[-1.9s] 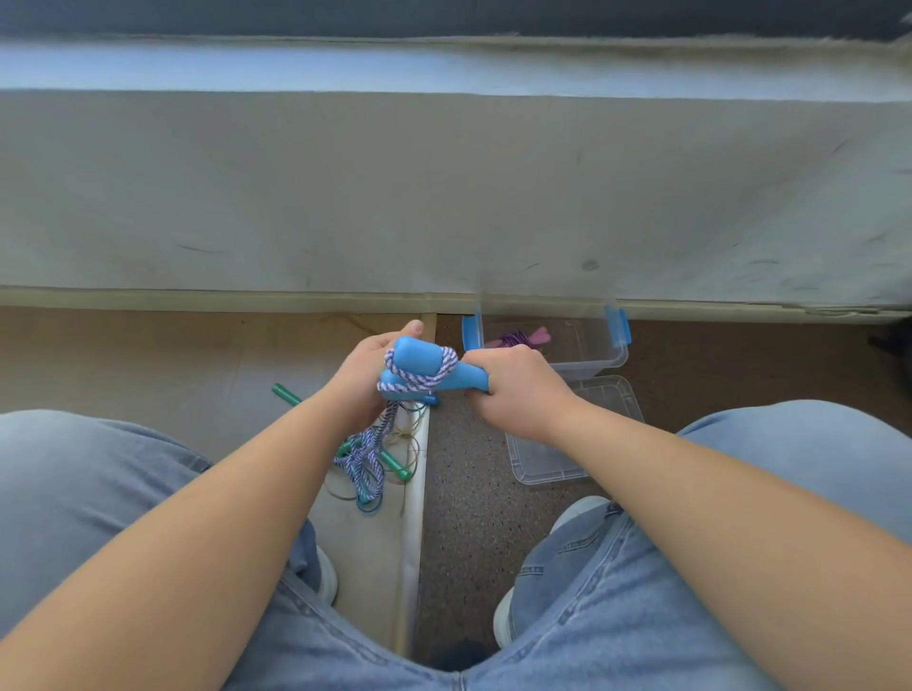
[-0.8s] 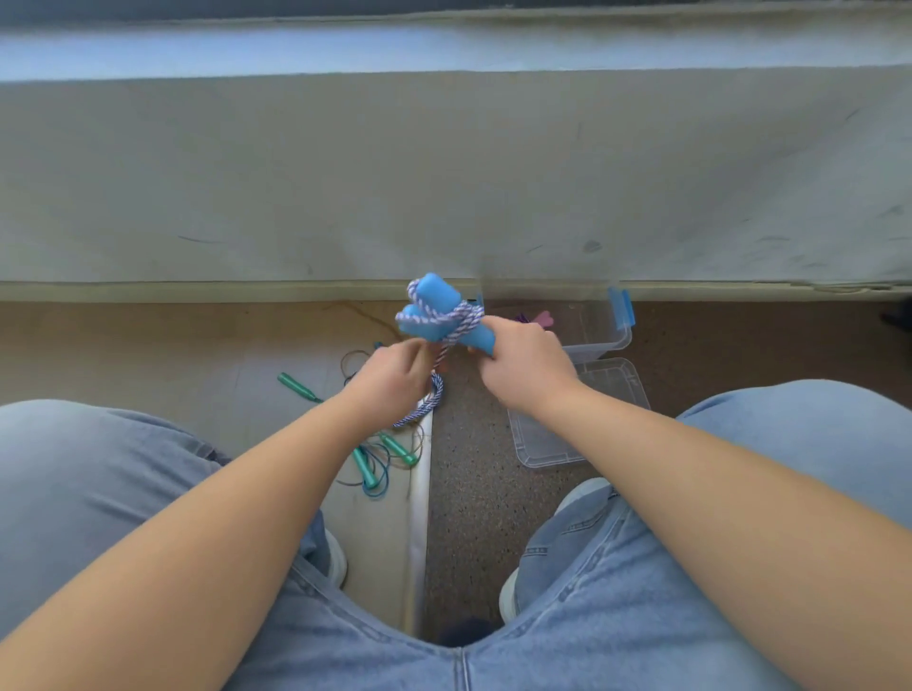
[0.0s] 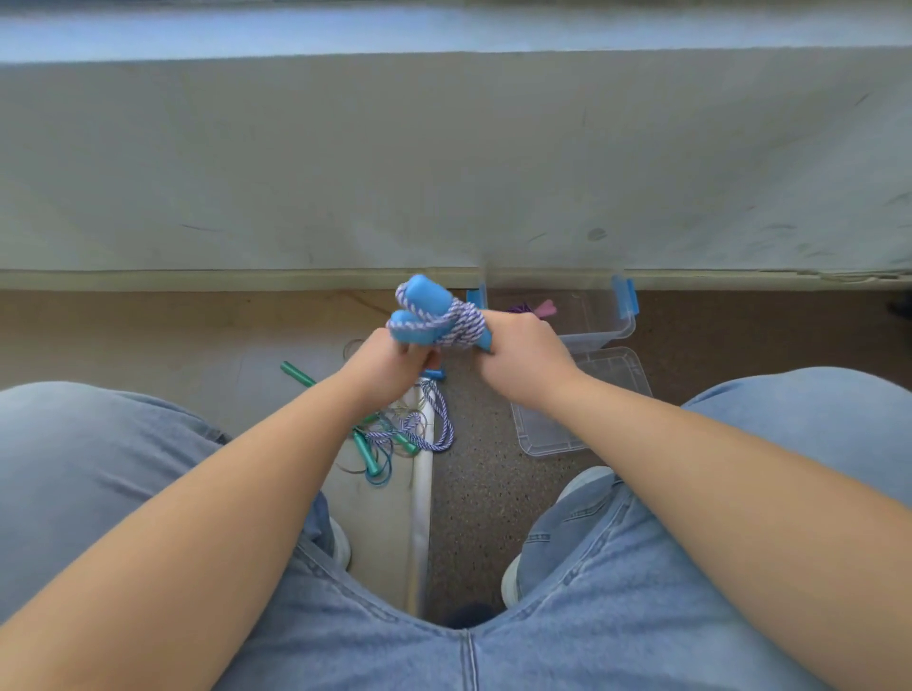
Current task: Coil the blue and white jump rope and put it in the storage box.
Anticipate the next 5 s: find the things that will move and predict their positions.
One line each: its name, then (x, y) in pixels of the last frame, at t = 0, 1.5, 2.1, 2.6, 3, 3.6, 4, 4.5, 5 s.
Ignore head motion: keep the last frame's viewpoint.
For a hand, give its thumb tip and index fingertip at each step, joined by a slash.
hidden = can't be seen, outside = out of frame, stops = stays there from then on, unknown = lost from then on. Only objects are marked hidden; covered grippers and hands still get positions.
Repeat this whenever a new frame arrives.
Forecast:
blue and white jump rope: (449, 322) (478, 378) (452, 360) (480, 342) (444, 416) (491, 331) (456, 399) (452, 369) (451, 365)
left hand: (433, 343)/(428, 362) (468, 360)/(431, 369) (450, 325)/(450, 346) (473, 385)/(445, 396) (467, 351)/(424, 371) (488, 376)/(448, 385) (473, 347)/(424, 348) (454, 331)/(454, 384) (437, 313)/(440, 333)
right hand: (483, 350)/(463, 338) (517, 375)/(511, 370) (476, 384)/(485, 387) (516, 366)/(520, 353) (483, 412)/(483, 415) (522, 357)/(526, 344) (497, 398)/(492, 399) (500, 367)/(495, 350) (447, 350)/(437, 316)

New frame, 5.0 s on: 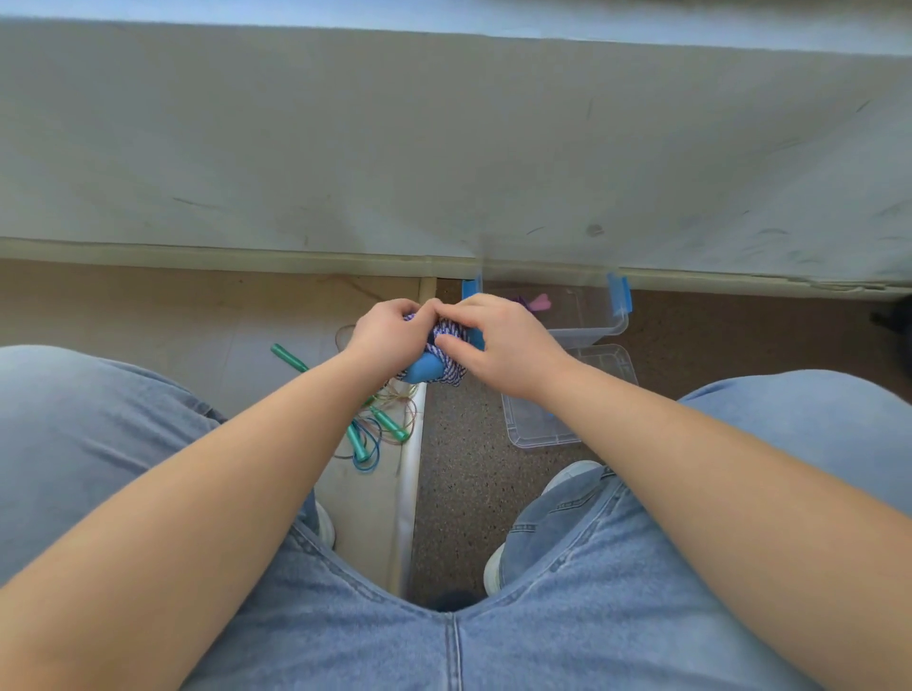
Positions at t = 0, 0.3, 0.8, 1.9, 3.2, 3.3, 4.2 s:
blue and white jump rope: (445, 350) (446, 332) (459, 314) (466, 318) (473, 326) (475, 327) (468, 363)
left hand: (434, 298)/(435, 319) (431, 283)/(438, 307) (450, 319)/(445, 296) (446, 294)/(449, 292) (448, 325)/(442, 300) (450, 319)/(443, 297) (440, 352)/(457, 344)
right hand: (442, 334)/(433, 301) (468, 319)/(450, 298) (461, 312)/(465, 310) (442, 325)/(456, 306) (458, 335)/(456, 302) (460, 333)/(456, 294) (466, 391)/(467, 350)

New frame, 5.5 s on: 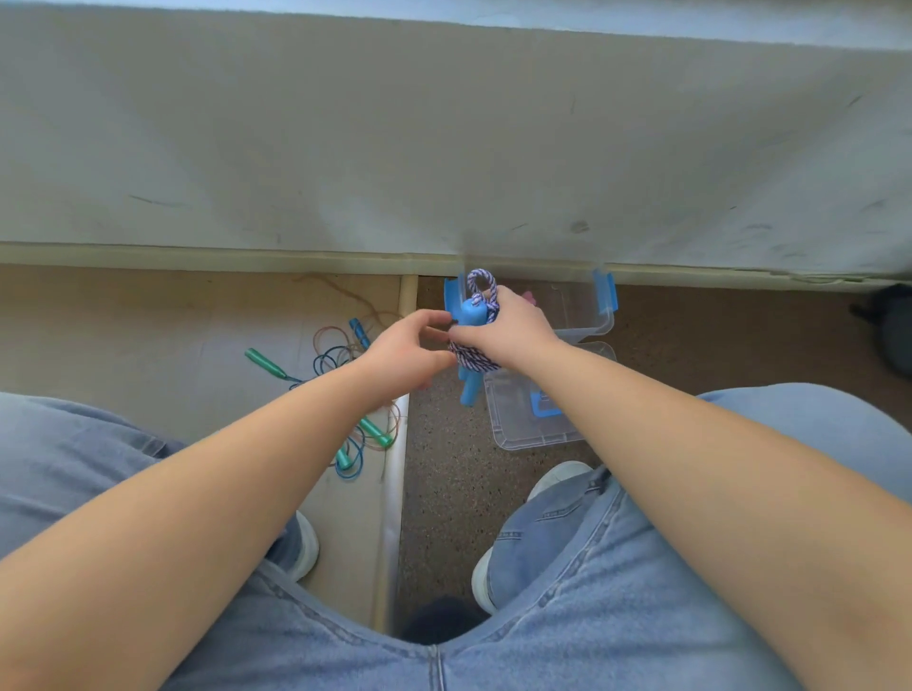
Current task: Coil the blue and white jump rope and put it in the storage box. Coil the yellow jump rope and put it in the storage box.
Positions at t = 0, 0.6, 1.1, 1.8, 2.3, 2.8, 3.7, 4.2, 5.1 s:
blue and white jump rope: (476, 325) (504, 286) (515, 278) stops
yellow jump rope with blue handles: (369, 328) (369, 328) (369, 328) (380, 346) (385, 343) (399, 339) (397, 331) (398, 322) (431, 305)
left hand: (456, 349)/(453, 310) (454, 300)/(450, 285) (405, 339)/(409, 331) (371, 343)/(376, 327) (358, 358)/(352, 364) (384, 337)/(369, 333) (352, 330)/(360, 335) (390, 331)/(387, 313) (425, 248)/(430, 232)
right hand: (453, 330)/(476, 309) (533, 263)/(533, 276) (429, 326)/(430, 330) (403, 359)/(403, 349) (420, 354)/(423, 353) (434, 355)/(434, 354) (437, 351)/(436, 350) (426, 344)/(427, 336) (435, 341)/(426, 327)

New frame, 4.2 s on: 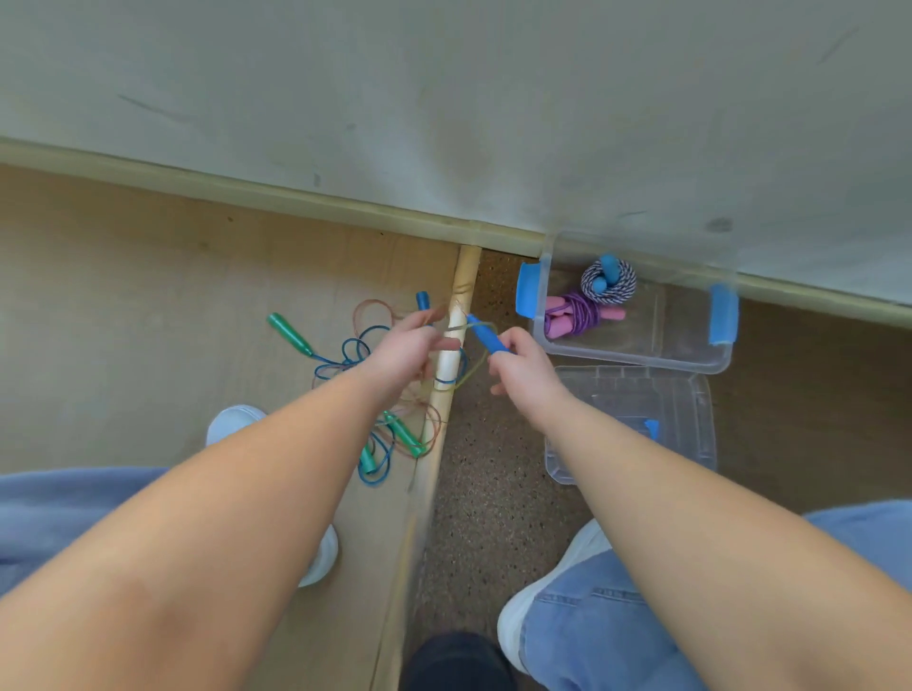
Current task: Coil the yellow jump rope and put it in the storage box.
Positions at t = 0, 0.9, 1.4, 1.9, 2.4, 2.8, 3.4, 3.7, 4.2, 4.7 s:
yellow jump rope with blue handles: (463, 336) (581, 447) (610, 502) (603, 461) (596, 464) (598, 458) (626, 458) (590, 473) (683, 533) (600, 524)
left hand: (448, 340)/(444, 309) (560, 294)/(573, 267) (552, 301)/(565, 298) (461, 378)/(470, 419) (543, 354)/(553, 332) (513, 306)/(518, 341) (531, 420)/(524, 430) (476, 343)/(500, 378) (486, 305)/(542, 353) (503, 319)/(520, 366)
right hand: (493, 368)/(497, 358) (534, 417)/(523, 391) (548, 390)/(540, 405) (633, 355)/(620, 357) (548, 398)/(532, 372) (549, 338)/(527, 348) (586, 295)/(582, 307) (547, 391)/(543, 381) (586, 391)/(586, 415) (571, 396)/(524, 371)

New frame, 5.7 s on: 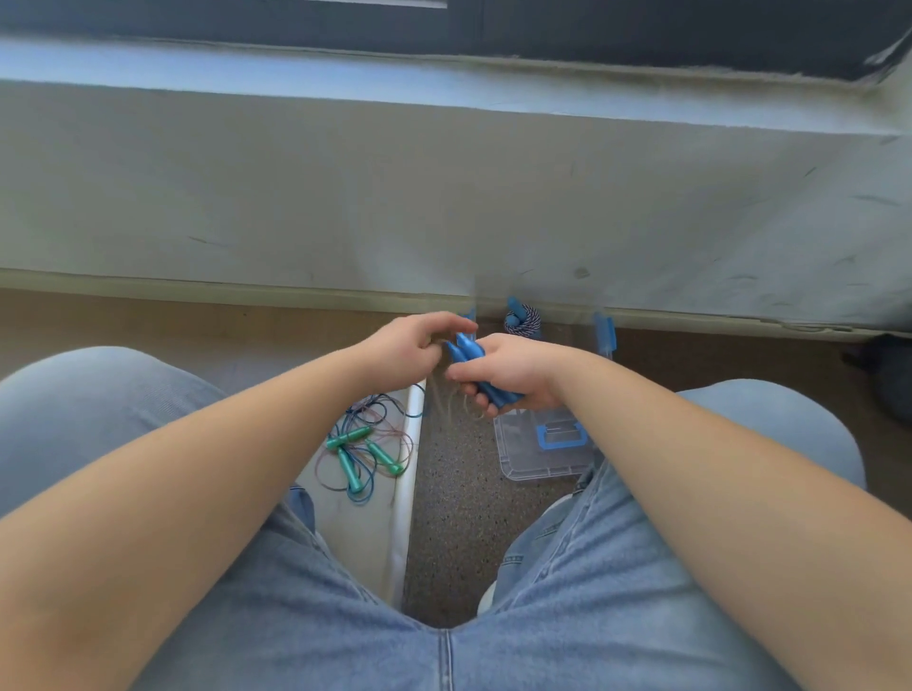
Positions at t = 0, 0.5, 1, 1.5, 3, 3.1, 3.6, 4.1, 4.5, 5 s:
yellow jump rope with blue handles: (470, 370) (458, 367) (452, 360) (454, 357) (491, 346) (474, 371) (470, 318) (440, 390) (471, 346) (443, 357)
left hand: (425, 345)/(472, 323) (428, 340)/(436, 346) (419, 327)/(428, 331) (420, 325)/(423, 340) (475, 386)/(439, 401) (475, 345)/(437, 364) (447, 344)/(435, 382) (454, 345)/(407, 372) (460, 366)/(431, 382) (418, 314)/(430, 329)
right hand: (448, 378)/(458, 378) (451, 366)/(443, 371) (444, 363)/(435, 379) (446, 357)/(441, 375) (512, 360)/(519, 355) (503, 383)/(498, 380) (472, 335)/(478, 347) (452, 400)/(457, 403) (495, 364)/(495, 355) (433, 376)/(441, 383)

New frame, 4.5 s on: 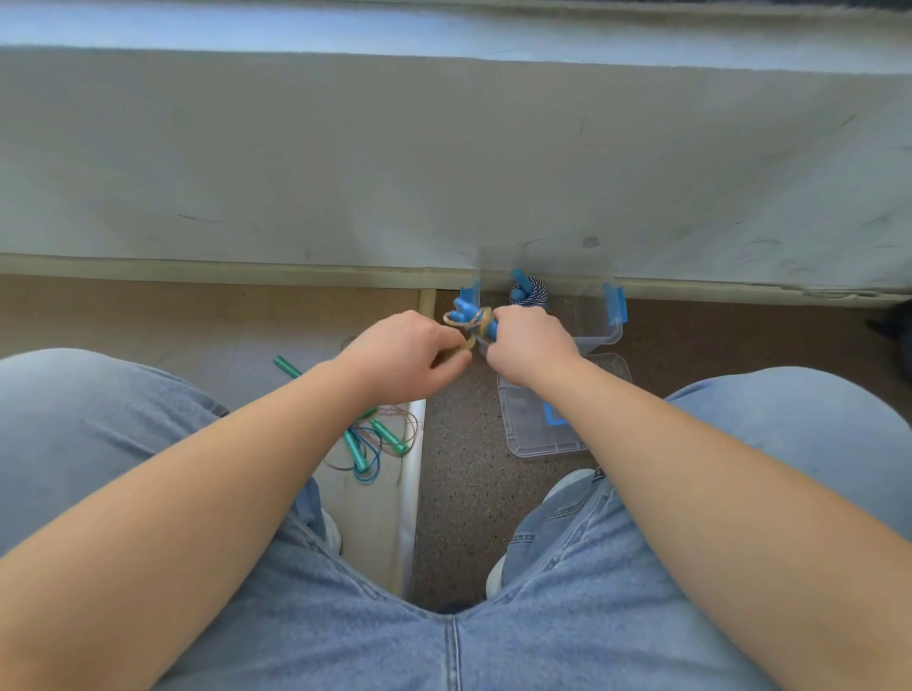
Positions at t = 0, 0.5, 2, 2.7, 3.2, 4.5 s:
yellow jump rope with blue handles: (475, 323) (445, 337) (484, 299) (510, 277) (465, 319) (479, 294)
left hand: (463, 346)/(432, 363) (417, 291)/(431, 307) (449, 344)/(462, 353) (451, 339)/(455, 350) (438, 356)/(441, 349) (437, 342)/(448, 320)
right hand: (500, 342)/(500, 332) (434, 357)/(443, 364) (477, 330)/(470, 321) (483, 289)/(478, 281) (456, 361)/(453, 341) (462, 326)/(462, 309)

